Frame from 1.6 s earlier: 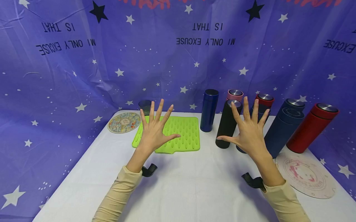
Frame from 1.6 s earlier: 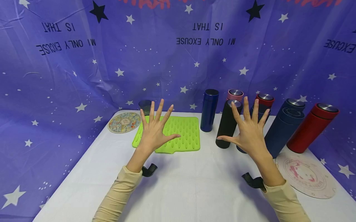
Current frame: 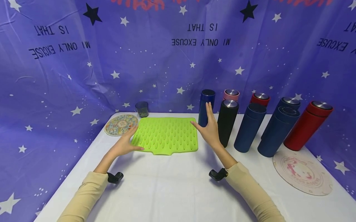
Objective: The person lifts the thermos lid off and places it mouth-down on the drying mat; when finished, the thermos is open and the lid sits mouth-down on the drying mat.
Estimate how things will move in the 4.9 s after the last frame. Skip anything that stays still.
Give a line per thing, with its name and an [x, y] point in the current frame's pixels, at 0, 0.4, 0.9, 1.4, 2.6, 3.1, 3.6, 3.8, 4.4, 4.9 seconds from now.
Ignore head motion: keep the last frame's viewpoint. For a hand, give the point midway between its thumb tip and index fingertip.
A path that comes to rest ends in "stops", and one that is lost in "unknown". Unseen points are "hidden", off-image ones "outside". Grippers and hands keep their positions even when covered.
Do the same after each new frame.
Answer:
glossy blue thermos body: [204, 113] [204, 113] [205, 113] [206, 113] [202, 128] [205, 130] [202, 137] [204, 138] stops
glossy blue thermos lid: [207, 95] [207, 95] [208, 95] [208, 95] [197, 105] [188, 121] [181, 134] [181, 135] [182, 137] [183, 132]
left hand: [139, 137] [137, 140] [138, 141] [138, 141] [162, 115] [180, 125] [185, 136] [184, 137] [184, 140] [184, 134]
right hand: [198, 112] [204, 106] [207, 103] [207, 104] [201, 118] [199, 130] [195, 139] [197, 141] stops

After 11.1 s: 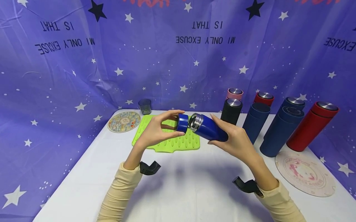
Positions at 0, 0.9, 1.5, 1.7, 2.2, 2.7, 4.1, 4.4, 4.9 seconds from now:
glossy blue thermos body: [210, 129] [209, 129] [201, 120] [201, 119] [200, 116] [199, 115] [206, 108] stops
glossy blue thermos lid: [182, 123] [148, 115] [147, 115] [148, 116] [148, 118] stops
left hand: [182, 123] [148, 114] [147, 114] [147, 115] [148, 116] [146, 116] [139, 138] stops
right hand: [210, 132] [206, 122] [200, 114] [200, 113] [199, 110] [198, 110] [206, 100] stops

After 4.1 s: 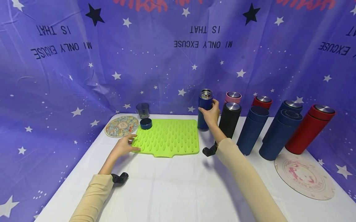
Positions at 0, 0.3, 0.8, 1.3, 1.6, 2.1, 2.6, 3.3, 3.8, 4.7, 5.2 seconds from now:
black thermos body: [228, 126] [228, 126] [228, 126] [228, 126] [228, 126] [228, 126] [228, 126] [229, 130] [230, 133] [225, 147] [225, 149]
black thermos lid with silver top: [233, 109] [233, 109] [233, 109] [233, 109] [233, 109] [233, 109] [233, 109] [228, 108] [216, 108] [189, 145] [187, 144]
left hand: [137, 142] [137, 143] [137, 143] [137, 143] [137, 143] [137, 144] [137, 144] [151, 134] [170, 126] [192, 146] [189, 147]
right hand: [205, 103] [206, 104] [205, 105] [201, 113] [203, 123] [228, 131] [232, 124] [228, 122] [219, 123] [203, 146] [205, 149]

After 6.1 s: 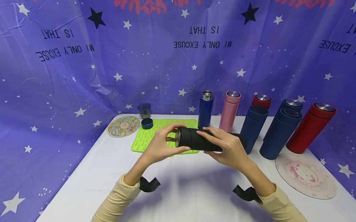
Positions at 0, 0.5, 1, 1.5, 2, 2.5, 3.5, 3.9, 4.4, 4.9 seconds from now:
black thermos lid with silver top: [184, 138] [184, 142] [183, 138] [186, 145] [185, 138] [186, 141] [185, 140] [185, 140] [186, 140] [181, 132]
left hand: [187, 139] [187, 145] [186, 139] [188, 148] [186, 138] [188, 143] [187, 141] [187, 141] [187, 142] [181, 133]
right hand: [201, 144] [202, 148] [200, 145] [204, 150] [203, 146] [203, 148] [203, 146] [204, 146] [205, 146] [208, 139]

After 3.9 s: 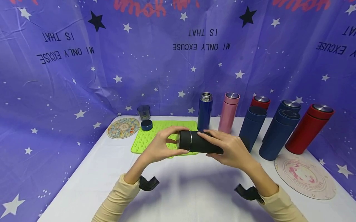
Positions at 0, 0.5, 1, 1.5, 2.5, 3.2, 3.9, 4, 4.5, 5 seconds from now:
black thermos body: [209, 143] [209, 144] [208, 138] [208, 134] [209, 136] [206, 132] [208, 128] [208, 127] [208, 124] [207, 122]
black thermos lid with silver top: [184, 141] [185, 141] [180, 133] [172, 130] [159, 122] [160, 123] stops
left hand: [187, 142] [186, 143] [181, 134] [171, 130] [160, 122] [160, 122] [162, 123] [162, 123] [160, 123] [151, 129]
right hand: [203, 147] [204, 147] [207, 140] [208, 137] [206, 131] [205, 128] [208, 123] [209, 122] [208, 117] [208, 115]

